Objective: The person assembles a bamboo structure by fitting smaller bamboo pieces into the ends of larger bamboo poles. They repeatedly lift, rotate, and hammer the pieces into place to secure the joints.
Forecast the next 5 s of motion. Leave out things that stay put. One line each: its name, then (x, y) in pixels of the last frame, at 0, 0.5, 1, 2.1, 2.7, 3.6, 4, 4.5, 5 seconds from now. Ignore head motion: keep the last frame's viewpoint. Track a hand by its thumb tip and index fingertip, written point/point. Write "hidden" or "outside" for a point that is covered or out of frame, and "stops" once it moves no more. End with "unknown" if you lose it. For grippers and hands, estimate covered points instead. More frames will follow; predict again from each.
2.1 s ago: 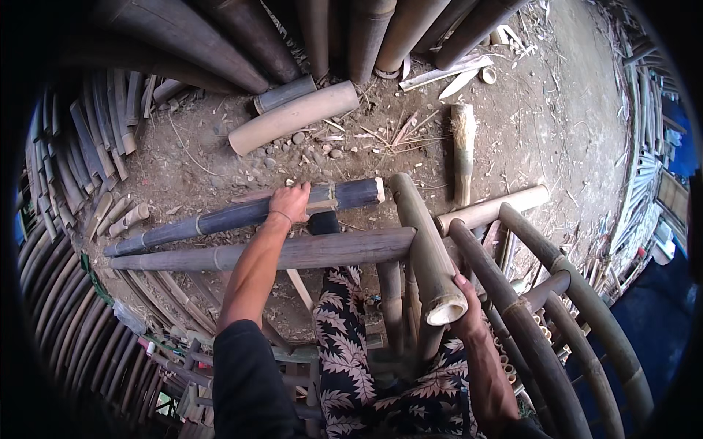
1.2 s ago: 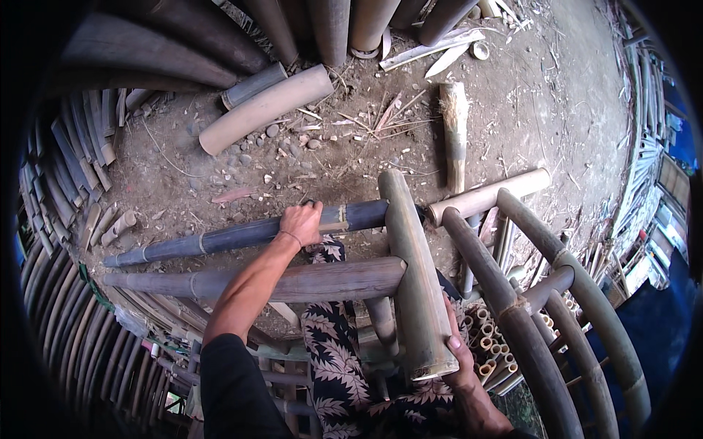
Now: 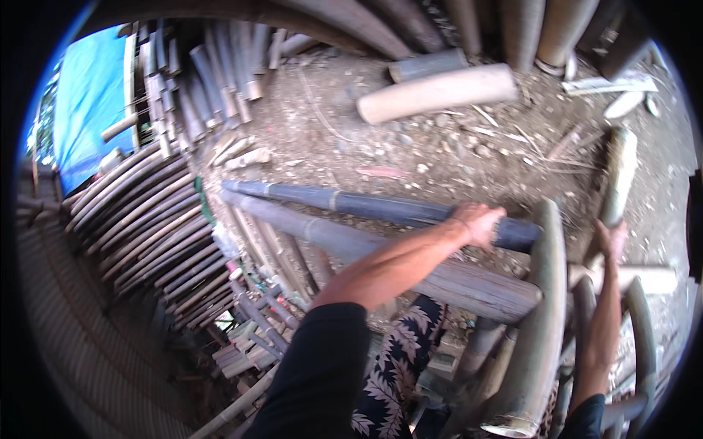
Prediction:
wooden club mallet with frayed head: (615, 187) (571, 247) (591, 272) (614, 376) (560, 338) (565, 275) (571, 273) (595, 327) (606, 330)
long ladder-like bamboo bench frame: (330, 274) (330, 274) (330, 274) (329, 286) (328, 282) (323, 292) (322, 286) (316, 276) (313, 276)
left hand: (487, 251)/(497, 217) (477, 264)/(490, 231) (479, 261)/(492, 228) (483, 319)/(507, 270) (486, 309)/(506, 268) (475, 327)/(493, 292) (476, 322)/(493, 284) (470, 312)/(495, 269) (475, 308)/(496, 266)
right hand: (598, 221)/(619, 217) (547, 303)/(584, 274) (565, 304)/(601, 281) (577, 397)/(603, 372) (534, 382)/(585, 343) (555, 296)/(576, 285) (560, 295)/(570, 285) (589, 351)/(577, 336) (576, 352)/(575, 338)

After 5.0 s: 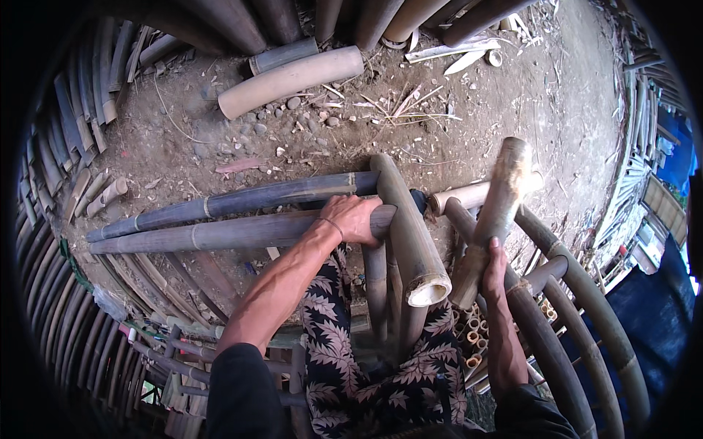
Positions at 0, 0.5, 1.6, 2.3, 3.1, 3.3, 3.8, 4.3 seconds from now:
wooden club mallet with frayed head: (494, 217) (436, 229) (454, 262) (444, 362) (160, 325) (132, 312) (95, 289) (101, 327)
long ladder-like bamboo bench frame: (225, 270) (222, 265) (230, 282) (236, 274) (195, 268) (186, 264) stops
bamboo end frame with pale posts and dark crossbar: hidden hidden (214, 384) (214, 384) (214, 384) (206, 381) (218, 362) (200, 383)
left hand: (375, 245)/(377, 207) (373, 242)/(378, 204) (374, 230)/(372, 198) (314, 386)/(312, 388) (264, 388)/(269, 384) (229, 395)/(236, 395) (222, 374)/(226, 380) (199, 399)/(201, 403)
right hand: (477, 246)/(469, 241) (436, 259)/(439, 247) (459, 283)/(460, 271) (457, 395)/(469, 352) (345, 311)/(342, 287) (200, 351)/(186, 335) (104, 316)/(91, 301) (119, 341)/(109, 327)

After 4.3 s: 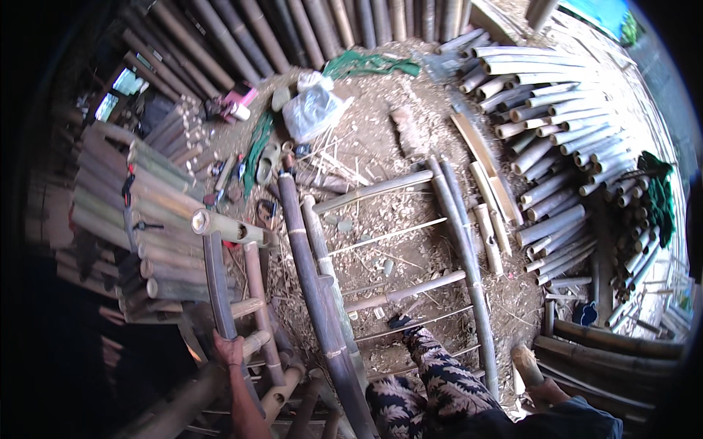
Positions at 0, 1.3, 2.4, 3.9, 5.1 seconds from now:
wooden club mallet with frayed head: (529, 371) (473, 406) (462, 175) stops
long ladder-like bamboo bench frame: (395, 296) (395, 296) (394, 288) (393, 299) (379, 291)
bamboo end frame with pale posts and dark crossbar: (233, 313) (331, 150) (364, 143) (336, 152) (362, 150)
left hand: (237, 341)/(212, 329) (339, 141)/(342, 123) (370, 134)/(372, 118) (380, 252)/(378, 255) (378, 242)/(368, 245)
right hand: (513, 378)/(524, 374) (470, 395)/(472, 397) (446, 170)/(449, 147) (373, 139)/(365, 126) (382, 162)/(375, 142)

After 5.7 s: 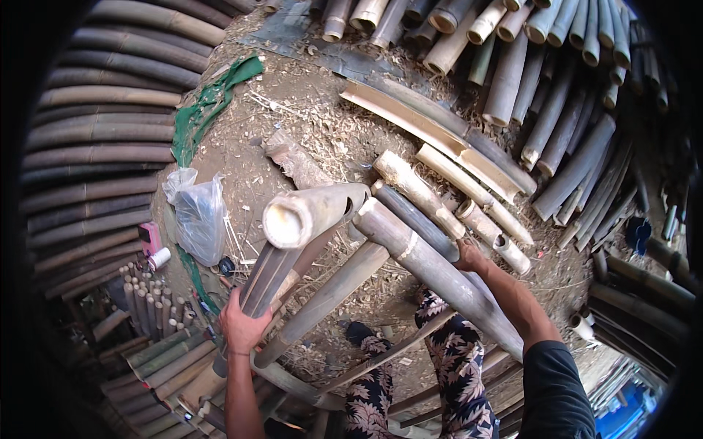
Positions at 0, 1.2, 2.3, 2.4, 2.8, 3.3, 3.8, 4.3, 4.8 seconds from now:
wooden club mallet with frayed head: (417, 194) (417, 194) (342, 79) (172, 174) (207, 289) (239, 318) (174, 381) outside outside
long dark bamboo pole: (445, 247) (450, 278) (426, 281) stops
long ladder-like bamboo bench frame: (401, 351) (401, 351) (401, 351) (401, 351) (409, 337) (415, 331) (385, 383) (396, 377) (395, 375)
bamboo end frame with pale posts and dark crossbar: (264, 288) (258, 288) (250, 328) stops
left hand: (268, 308)/(246, 290) (264, 321)/(246, 297) (229, 412)/(206, 401) outside (324, 380)/(307, 375) (325, 378)/(312, 373) outside outside outside
right hand: (450, 266)/(460, 240) (433, 287)/(442, 266) (429, 195)/(441, 129) (263, 238)/(238, 171) (232, 293)/(209, 285) (245, 304)/(230, 300) (227, 412)/(189, 385) outside outside/(300, 438)

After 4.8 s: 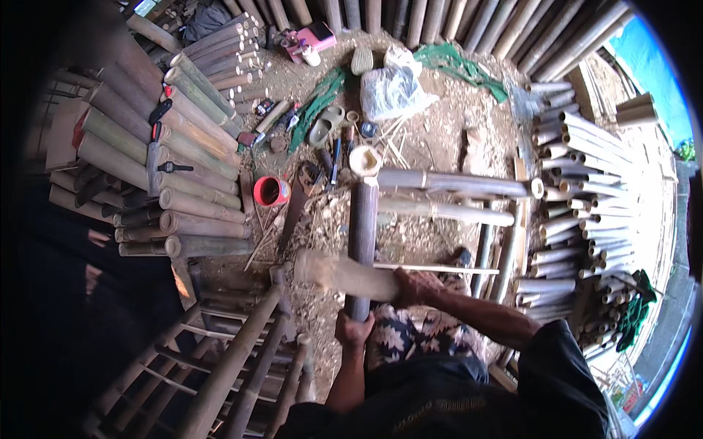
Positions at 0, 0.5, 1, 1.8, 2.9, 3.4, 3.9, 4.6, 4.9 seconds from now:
wooden club mallet with frayed head: (349, 277) (343, 281) (425, 172) (374, 115) (393, 122) (408, 154) (401, 132) (390, 164) (464, 169)
long ladder-like bamboo bench frame: (412, 296) (414, 294) (408, 284) (386, 290) (385, 311) (386, 313) (378, 305) (397, 290) (384, 309)
left hand: (371, 317)/(349, 315) (372, 313)/(350, 311) (394, 253)/(341, 235) (387, 198)/(354, 180) (389, 229)/(367, 228) (392, 228)/(371, 226) (378, 227)/(370, 218) (365, 246)/(363, 242) (377, 294)/(353, 275)
right hand: (393, 309)/(396, 277) (392, 310)/(392, 272) (445, 225)/(448, 190) (411, 149)/(394, 119) (425, 149)/(407, 119) (445, 174)/(425, 136) (434, 154)/(414, 119) (418, 177)/(401, 150) (467, 176)/(466, 180)

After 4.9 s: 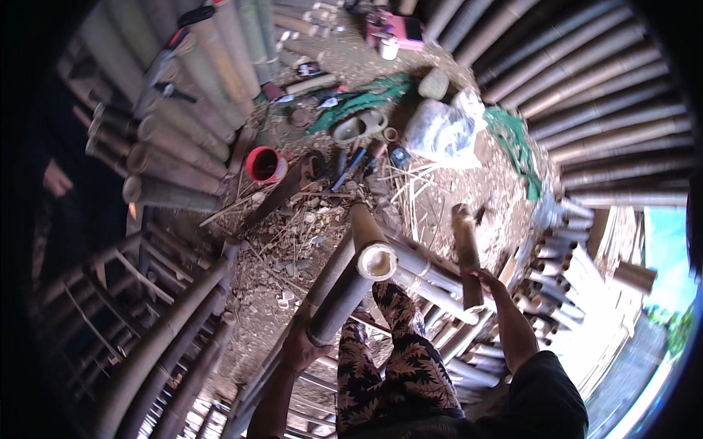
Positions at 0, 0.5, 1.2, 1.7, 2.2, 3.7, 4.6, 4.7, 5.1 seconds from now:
wooden club mallet with frayed head: (467, 255) (457, 245) (501, 398) (502, 381) (488, 266) (510, 295) (507, 293) (508, 288) (473, 244)
long ladder-like bamboo bench frame: (324, 346) (318, 343) (304, 334) (313, 342) (335, 354) stops
bamboo end frame with pale posts and dark crossbar: (423, 280) (423, 280) (423, 280) (423, 280) (423, 280) (432, 262) (402, 253) (400, 252) (393, 255)
left hand: (331, 348)/(313, 317) (298, 337)/(286, 316) (287, 311)/(276, 297) (276, 325)/(250, 312) (374, 408)/(360, 408) (428, 308)/(418, 299) (434, 280)/(424, 269) stops
right hand: (467, 266)/(462, 266) (448, 258)/(451, 252) (474, 418)/(489, 417) (490, 395)/(497, 390) (491, 300)/(494, 274) (519, 307)/(500, 294) (514, 304)/(494, 289) (518, 299)/(496, 282) (473, 260)/(475, 243)

